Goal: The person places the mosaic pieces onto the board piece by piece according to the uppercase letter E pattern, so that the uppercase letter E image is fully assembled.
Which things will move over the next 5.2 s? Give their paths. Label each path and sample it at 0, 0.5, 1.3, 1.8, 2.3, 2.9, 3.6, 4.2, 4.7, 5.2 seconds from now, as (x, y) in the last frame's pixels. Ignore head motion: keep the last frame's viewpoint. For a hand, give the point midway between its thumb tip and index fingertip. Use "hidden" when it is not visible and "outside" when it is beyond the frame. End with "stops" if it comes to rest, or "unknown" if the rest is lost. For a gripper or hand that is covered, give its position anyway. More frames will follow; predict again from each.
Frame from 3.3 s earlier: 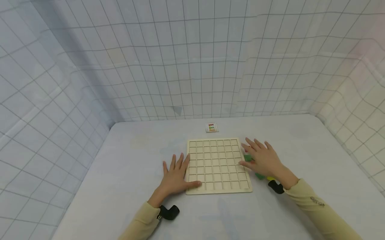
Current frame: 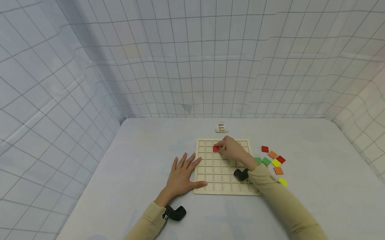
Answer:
red square tile: (265, 149) (265, 149) (265, 149) (265, 149) (264, 147) (263, 147) (249, 146) (227, 148) (223, 149) (223, 149)
right hand: (211, 148) (212, 151) (249, 147) (259, 148) (256, 149) (256, 150) (241, 148) (222, 148) stops

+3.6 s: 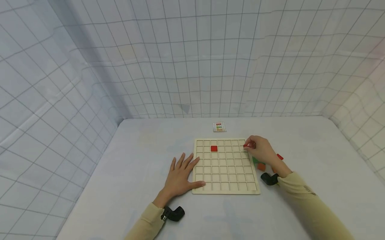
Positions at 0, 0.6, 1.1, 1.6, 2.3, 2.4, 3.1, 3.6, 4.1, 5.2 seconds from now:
red square tile: (247, 145) (226, 148) (222, 148) stops
right hand: (239, 148) (220, 148) (217, 147) (217, 147) (222, 160) (226, 162) (264, 157) (269, 158) (271, 157) (271, 155)

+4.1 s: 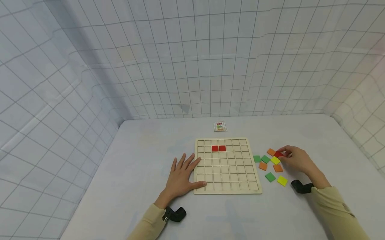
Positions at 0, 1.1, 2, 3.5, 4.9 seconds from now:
red square tile: (279, 155) (278, 151) (240, 148) (229, 148) (229, 148)
right hand: (272, 156) (273, 154) (235, 149) (225, 147) (262, 161)

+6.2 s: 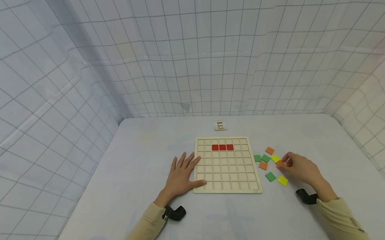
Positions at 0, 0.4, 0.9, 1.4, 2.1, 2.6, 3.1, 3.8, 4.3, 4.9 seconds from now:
yellow square tile: (276, 159) (276, 156) (277, 158) (278, 157) (257, 154) (228, 155) (215, 154) stops
right hand: (273, 166) (268, 158) (269, 159) (270, 159) (249, 156) (223, 155) (212, 153) (211, 153) (212, 160) (241, 165)

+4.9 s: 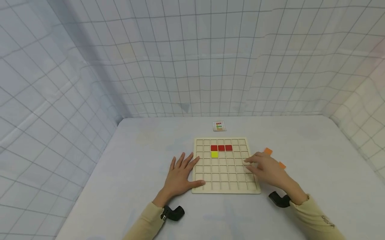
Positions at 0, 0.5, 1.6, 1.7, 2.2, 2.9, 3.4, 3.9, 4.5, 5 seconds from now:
green square tile: (264, 159) (264, 159) (264, 159) (264, 159) (264, 158) (259, 154) (222, 159) (215, 161) stops
right hand: (239, 165) (263, 166) (260, 164) (259, 163) (259, 162) (253, 155) (218, 159) (210, 159) (209, 162) (215, 165)

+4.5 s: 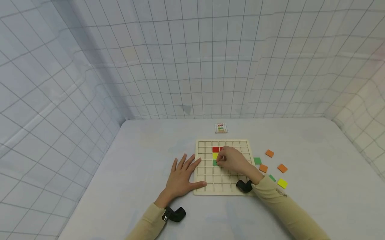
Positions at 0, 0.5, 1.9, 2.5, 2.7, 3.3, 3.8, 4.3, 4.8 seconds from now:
green square tile: (257, 161) (257, 161) (257, 160) (258, 159) (259, 160) (254, 160) (240, 164) (231, 164) (225, 163)
right hand: (211, 164) (217, 167) (250, 162) (250, 161) (250, 161) (247, 162) (234, 165) (226, 163) (220, 163)

